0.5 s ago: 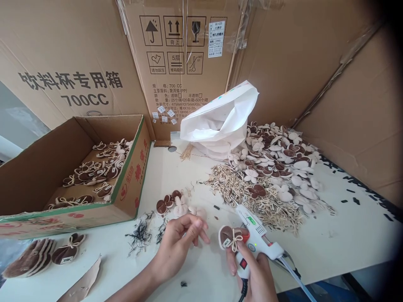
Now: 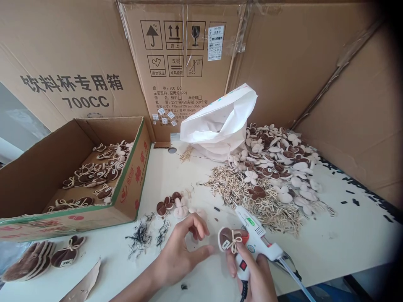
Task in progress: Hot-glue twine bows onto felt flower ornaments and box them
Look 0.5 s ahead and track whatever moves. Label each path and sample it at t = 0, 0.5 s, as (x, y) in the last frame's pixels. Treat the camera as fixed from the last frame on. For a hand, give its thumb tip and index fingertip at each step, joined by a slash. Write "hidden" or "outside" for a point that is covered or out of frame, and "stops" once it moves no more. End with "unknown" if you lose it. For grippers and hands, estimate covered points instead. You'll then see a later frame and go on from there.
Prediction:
brown felt ornament with twine bow: (230, 240) (220, 244)
left hand: (215, 241)/(201, 238) (217, 240)/(209, 258)
right hand: (236, 231)/(238, 242) (227, 240)/(226, 242)

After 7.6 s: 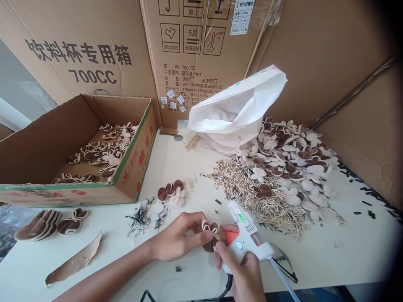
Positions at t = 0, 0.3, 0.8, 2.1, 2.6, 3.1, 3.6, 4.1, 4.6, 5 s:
white hot glue gun: (246, 232) (245, 236) (248, 235) (245, 237) (249, 236) (248, 236) (239, 236) (236, 236) (237, 236) (241, 236)
brown felt ornament with twine bow: (210, 236) (211, 246) (211, 244) (210, 246) (212, 258) (213, 255) (212, 260) (213, 263) (213, 263) (216, 260)
left hand: (215, 233)/(211, 241) (217, 241)/(210, 251) (222, 251)/(213, 253) (220, 244)/(216, 264) (220, 250)/(219, 273) (215, 246)/(209, 253) (218, 252)/(214, 268) (218, 253)/(206, 264) (217, 247)/(208, 262) (217, 243)/(215, 271)
right hand: (220, 236)/(224, 227) (225, 238)/(222, 235) (222, 237)/(225, 230) (217, 239)/(222, 234) (222, 243)/(228, 241) (223, 240)/(227, 236) (220, 242)/(218, 238) (219, 240)/(215, 239) (219, 240)/(216, 238) (224, 238)/(221, 239)

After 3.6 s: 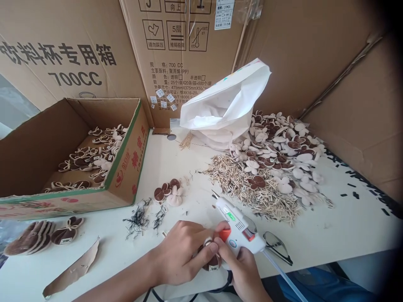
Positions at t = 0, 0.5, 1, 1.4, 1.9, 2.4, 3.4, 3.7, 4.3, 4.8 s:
white hot glue gun: (236, 227) (233, 228) (234, 228) (237, 227) (232, 229) (231, 227) (244, 226) (240, 226) (240, 229) (240, 234)
brown felt ornament with twine bow: (211, 253) (212, 256) (213, 255) (215, 253) (212, 257) (213, 258) (220, 254) (219, 253) (217, 255) (219, 260)
left hand: (216, 245)/(214, 260) (216, 246)/(206, 258) (215, 240)/(207, 255) (215, 236)/(214, 264) (210, 250)/(209, 262) (215, 243)/(212, 262) (217, 249)/(208, 260) (214, 242)/(208, 255) (220, 245)/(216, 267) (220, 254)/(210, 268)

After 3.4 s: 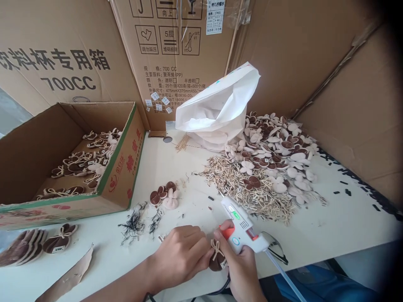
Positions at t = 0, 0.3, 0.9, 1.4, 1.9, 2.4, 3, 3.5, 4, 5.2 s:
white hot glue gun: (240, 227) (236, 227) (236, 230) (236, 235) (234, 238) (242, 229) (242, 227) (241, 227) (241, 228) (245, 227)
brown felt ornament with twine bow: (216, 256) (215, 255) (213, 257) (215, 263) (213, 264) (209, 231) (211, 236) (211, 238) (209, 239) (68, 185)
left hand: (213, 251)/(205, 263) (210, 244)/(205, 258) (216, 247)/(212, 269) (215, 256)/(207, 271) (209, 256)/(203, 275) (205, 227)/(208, 249) (209, 230)/(207, 251) (214, 236)/(217, 260) (207, 229)/(211, 258) (61, 194)/(51, 181)
right hand: (216, 231)/(218, 229) (215, 233)/(216, 228) (216, 235)/(219, 233) (213, 238)/(214, 237) (211, 240)/(213, 240) (220, 230)/(222, 227) (217, 232)/(223, 227) (219, 232)/(223, 227) (218, 232)/(224, 226) (229, 224)/(223, 227)

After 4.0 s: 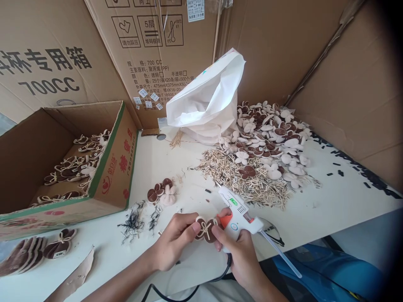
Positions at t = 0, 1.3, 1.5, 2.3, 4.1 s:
brown felt ornament with twine bow: (207, 229) (54, 189) (66, 187) hidden hidden
brown and cream felt flower: (154, 194) (154, 194) (154, 194) (154, 194) (178, 202)
left hand: (203, 220)/(209, 247) (46, 199)/(36, 187) (55, 193)/(59, 181) (61, 177)/(48, 160) (180, 204)/(176, 204)
right hand: (214, 222)/(221, 216) (225, 213)/(220, 217) (224, 214)/(220, 216) unknown

